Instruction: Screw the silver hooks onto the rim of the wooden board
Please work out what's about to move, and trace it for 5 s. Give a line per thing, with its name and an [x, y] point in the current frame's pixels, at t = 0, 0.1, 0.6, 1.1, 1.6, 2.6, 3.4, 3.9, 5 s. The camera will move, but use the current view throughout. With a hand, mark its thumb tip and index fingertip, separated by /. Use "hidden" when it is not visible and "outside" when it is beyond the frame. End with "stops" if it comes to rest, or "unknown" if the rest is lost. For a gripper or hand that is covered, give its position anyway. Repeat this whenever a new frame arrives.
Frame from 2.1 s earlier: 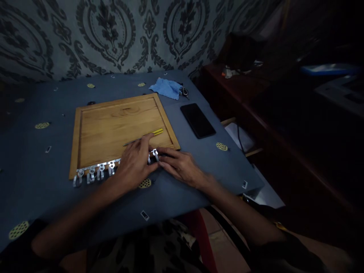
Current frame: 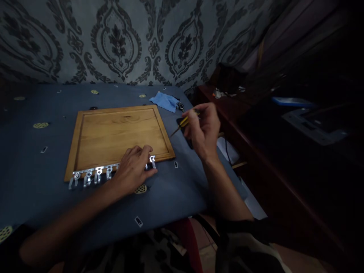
yellow and black screwdriver: [183, 124] [185, 126] [169, 142] [165, 143] [164, 145] [153, 136] [159, 136] stops
right hand: [190, 110]/[190, 113] [202, 106]/[200, 112] [177, 130]/[176, 129] [172, 133]/[172, 131] [169, 136]/[171, 132] [149, 128]/[153, 130] [157, 130]/[158, 129] [157, 132]/[157, 131] [153, 135]/[164, 135]

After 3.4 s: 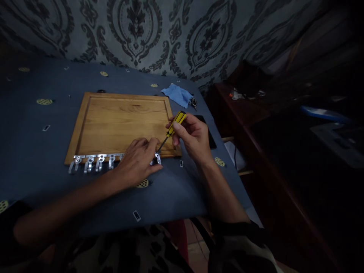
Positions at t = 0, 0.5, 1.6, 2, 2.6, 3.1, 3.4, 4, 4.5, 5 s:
right hand: [172, 123]/[171, 122] [172, 125]/[169, 124] [167, 128]/[177, 130] [171, 128]/[170, 127] [164, 136]/[175, 134] [167, 133]/[166, 127] [163, 132]/[171, 127] [165, 130]/[172, 127] [161, 135]/[170, 131] [158, 135]/[166, 134]

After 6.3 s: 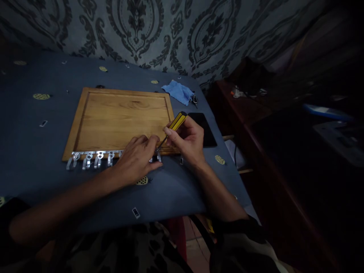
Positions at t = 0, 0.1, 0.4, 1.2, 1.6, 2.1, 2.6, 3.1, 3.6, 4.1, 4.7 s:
right hand: [161, 129]/[170, 128] [163, 130]/[167, 126] [161, 130]/[161, 127] [168, 123]/[173, 126] [165, 126]/[170, 128] [160, 130]/[169, 128] [159, 135]/[168, 135] [164, 133]/[166, 126] [165, 128]/[168, 129] [160, 134]/[166, 132] [160, 137]/[169, 135]

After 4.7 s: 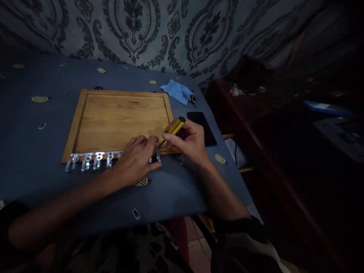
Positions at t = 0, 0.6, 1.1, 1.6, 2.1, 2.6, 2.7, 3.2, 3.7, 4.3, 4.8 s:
right hand: [158, 137]/[167, 135] [166, 127]/[170, 128] [160, 132]/[167, 130] [160, 133]/[170, 133] [162, 127]/[172, 132] [160, 130]/[172, 135] [160, 132]/[171, 136] [158, 139]/[168, 143] [160, 140]/[165, 141] [161, 135]/[161, 129] [163, 128]/[173, 128]

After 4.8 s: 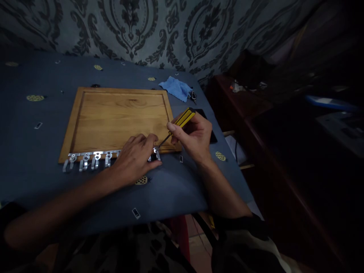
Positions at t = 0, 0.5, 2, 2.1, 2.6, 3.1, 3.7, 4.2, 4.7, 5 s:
yellow and black screwdriver: [175, 127] [171, 128] [172, 129] [171, 130] [168, 133] [171, 131] stops
right hand: [161, 125]/[172, 125] [156, 130]/[167, 129] [159, 131]/[172, 133] [158, 132]/[170, 133] [163, 139]/[160, 134] [162, 138]/[169, 127] [165, 132]/[167, 124] [164, 128]/[168, 124] stops

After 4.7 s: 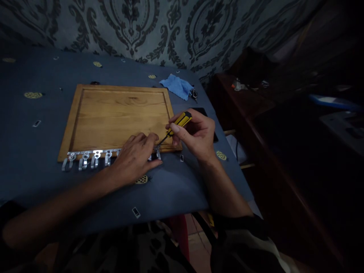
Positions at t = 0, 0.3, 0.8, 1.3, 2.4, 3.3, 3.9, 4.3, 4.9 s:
right hand: [165, 127]/[171, 124] [166, 127]/[170, 124] [162, 133]/[171, 127] [161, 132]/[175, 128] [168, 128]/[165, 124] [161, 132]/[176, 129] [162, 128]/[178, 129] [160, 131]/[175, 129] [160, 139]/[171, 133]

